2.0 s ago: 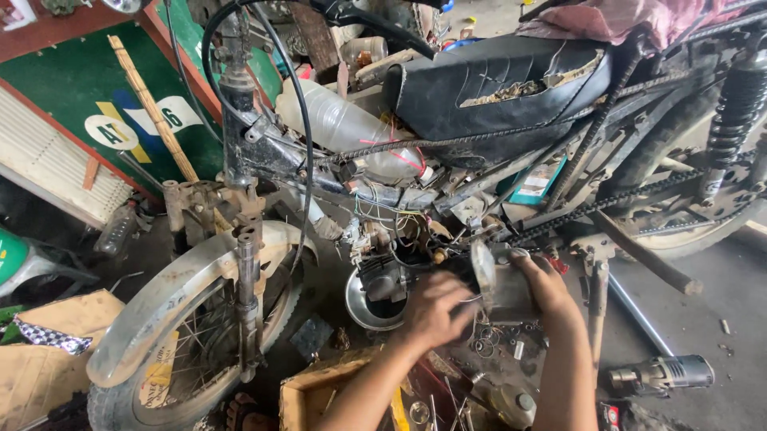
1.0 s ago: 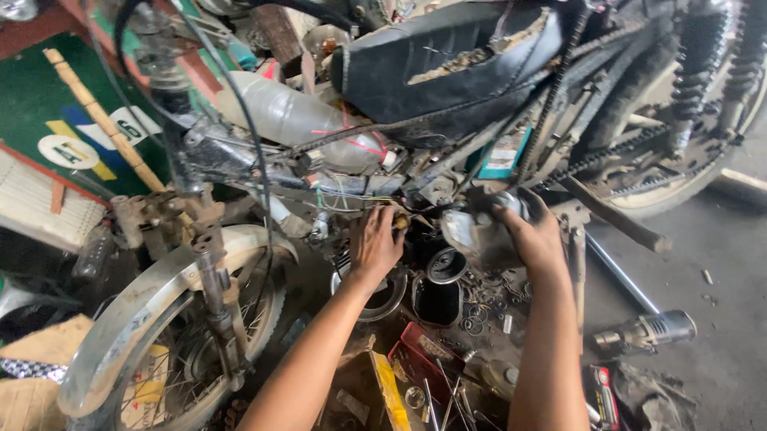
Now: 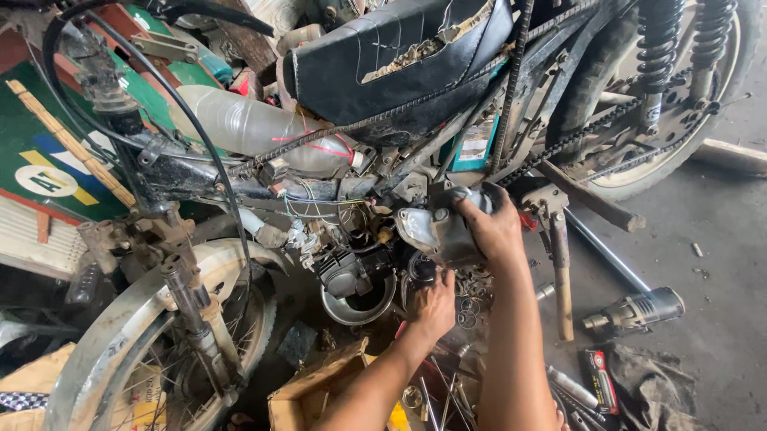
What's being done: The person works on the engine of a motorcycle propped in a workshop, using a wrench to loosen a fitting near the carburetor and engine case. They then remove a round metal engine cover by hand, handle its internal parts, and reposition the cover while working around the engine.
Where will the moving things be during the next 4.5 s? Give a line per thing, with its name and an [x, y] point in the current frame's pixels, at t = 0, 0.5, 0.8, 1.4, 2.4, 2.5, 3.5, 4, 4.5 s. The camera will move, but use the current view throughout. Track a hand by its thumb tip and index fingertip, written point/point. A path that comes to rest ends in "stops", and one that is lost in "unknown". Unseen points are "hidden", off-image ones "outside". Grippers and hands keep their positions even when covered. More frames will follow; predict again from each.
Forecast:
round silver metal engine cover: [443, 230] [449, 243] [434, 249] [421, 251] stops
left hand: [441, 303]/[446, 269] [374, 237]/[371, 212] [370, 224]/[359, 210] [367, 209]/[358, 194] [375, 218]/[368, 206] [374, 218]/[368, 207] [381, 235]/[373, 201] [381, 234]/[372, 202] [378, 235]/[370, 212]
right hand: [459, 202]/[492, 186] [460, 227]/[486, 202] [446, 241]/[480, 215] [428, 246]/[478, 245] [430, 243]/[473, 251] stops

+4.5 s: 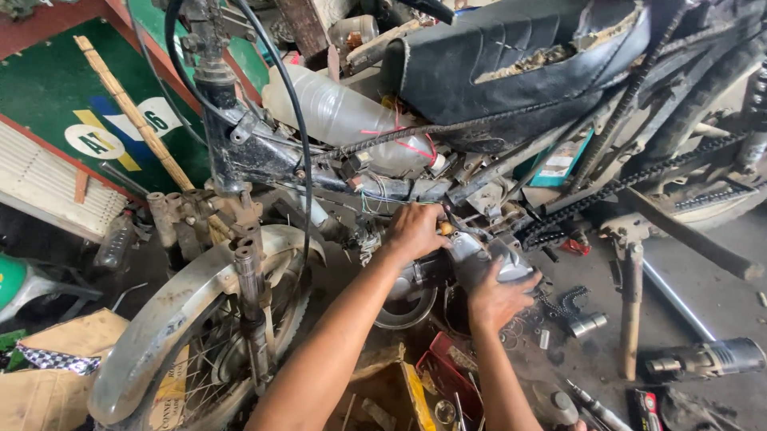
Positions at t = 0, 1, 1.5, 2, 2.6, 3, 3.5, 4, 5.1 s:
round silver metal engine cover: [487, 266] [503, 276] [490, 271] [488, 275] [488, 274] [484, 268] stops
left hand: [449, 243]/[444, 219] [490, 280]/[503, 276] [474, 276]/[488, 267] [481, 286]/[492, 273] [496, 295]/[491, 275] [488, 287]/[491, 270] [488, 284]/[496, 272] [483, 279]/[495, 272] [479, 279]/[493, 272]
right hand: [497, 254]/[545, 274] [524, 251]/[525, 267] [513, 250]/[513, 265] [513, 253]/[525, 277] [515, 249]/[526, 277] [511, 245]/[522, 262] [515, 247]/[517, 255] stops

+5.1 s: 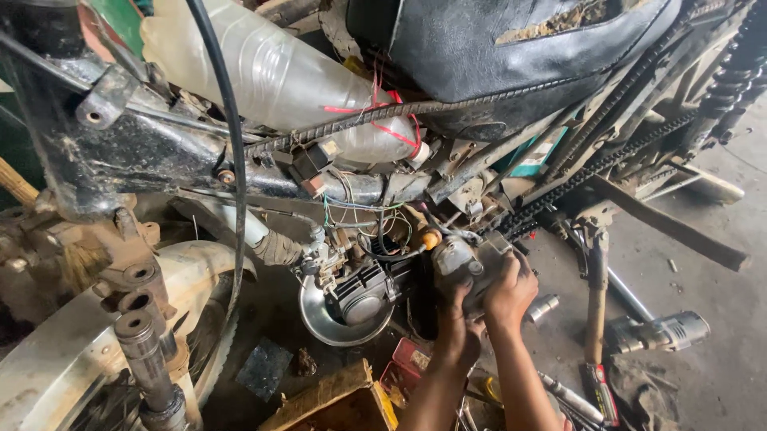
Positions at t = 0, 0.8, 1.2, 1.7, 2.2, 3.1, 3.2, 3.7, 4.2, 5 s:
round silver metal engine cover: [469, 269] [467, 265] [463, 264] [464, 265] [467, 265] [467, 268] [470, 267] [467, 270] [528, 283] [544, 250]
left hand: [466, 288]/[475, 275] [459, 280]/[477, 272] [479, 303]/[470, 274] [458, 281]/[470, 277] [464, 283]/[465, 276] [456, 281]/[478, 276] [462, 283]/[473, 276] [450, 281]/[463, 273] [519, 304]/[504, 292] [471, 348]/[466, 337]
right hand: [513, 253]/[506, 253] [509, 249]/[505, 251] [504, 247]/[506, 241] [502, 249]/[498, 247] [511, 253]/[506, 249] [515, 260]/[511, 255] [515, 258]/[508, 253] [503, 254]/[500, 255] [567, 262]/[555, 263] [606, 251]/[569, 223]

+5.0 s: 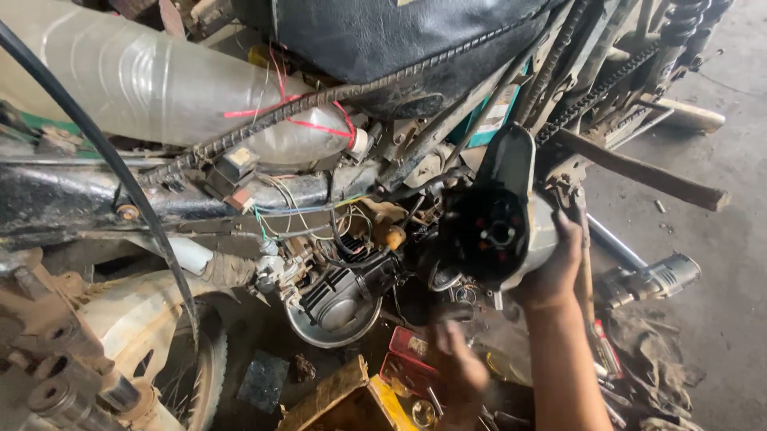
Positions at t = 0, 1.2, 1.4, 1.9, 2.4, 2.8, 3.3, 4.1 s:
round silver metal engine cover: [501, 221] [465, 259] [468, 258] [467, 260] [467, 263] [522, 242] [491, 257] [448, 266]
left hand: [456, 329]/[450, 318] [406, 321]/[403, 319] [407, 320]/[405, 320] [407, 329]/[405, 324] [416, 319]/[412, 309] [408, 289]/[414, 285] [416, 282]/[445, 270] [407, 278]/[426, 272]
right hand: [563, 214]/[524, 189] [489, 234]/[456, 241] [493, 234]/[463, 240] [463, 256]/[455, 244] [532, 240]/[489, 234] [552, 253]/[554, 192] [507, 285]/[535, 220] [440, 298]/[493, 250]

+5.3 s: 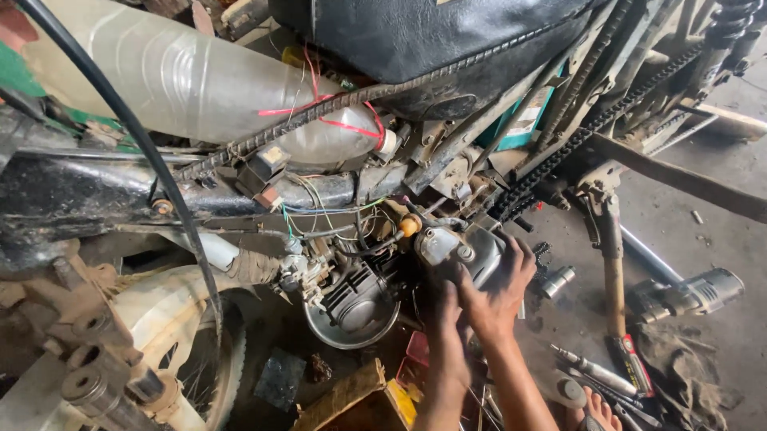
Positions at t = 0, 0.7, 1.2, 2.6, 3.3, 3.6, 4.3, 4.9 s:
left hand: [445, 287]/[442, 274] [443, 266]/[459, 258] [441, 268]/[461, 256] [442, 268]/[465, 254] [441, 263]/[457, 255] [443, 261]/[467, 254] [436, 271]/[467, 256] [436, 267]/[461, 257]

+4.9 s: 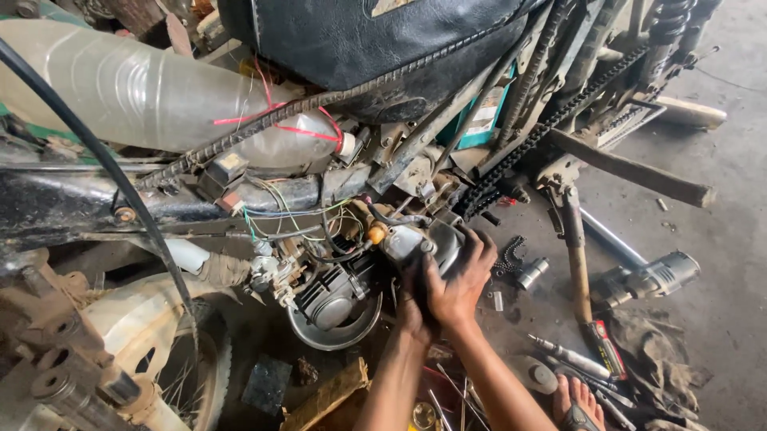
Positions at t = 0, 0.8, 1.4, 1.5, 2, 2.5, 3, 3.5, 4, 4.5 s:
round silver metal engine cover: [425, 247] [430, 245] [415, 257] [420, 251] [428, 246] [420, 252] [443, 258] stops
left hand: [410, 263]/[435, 253] [412, 261]/[433, 251] [408, 272]/[442, 256] [407, 271]/[437, 255] [410, 266]/[436, 258] [409, 267]/[438, 253] [413, 280]/[399, 302] [421, 238]/[386, 157] [424, 227]/[369, 166] [417, 222]/[322, 147]
right hand: [426, 257]/[464, 229] [429, 259]/[471, 233] [420, 268]/[456, 232] [424, 264]/[460, 232] [430, 259]/[467, 232] [424, 266]/[463, 232] [499, 250]/[506, 239] [501, 249]/[466, 247] [498, 247]/[462, 248] [503, 247]/[466, 240]

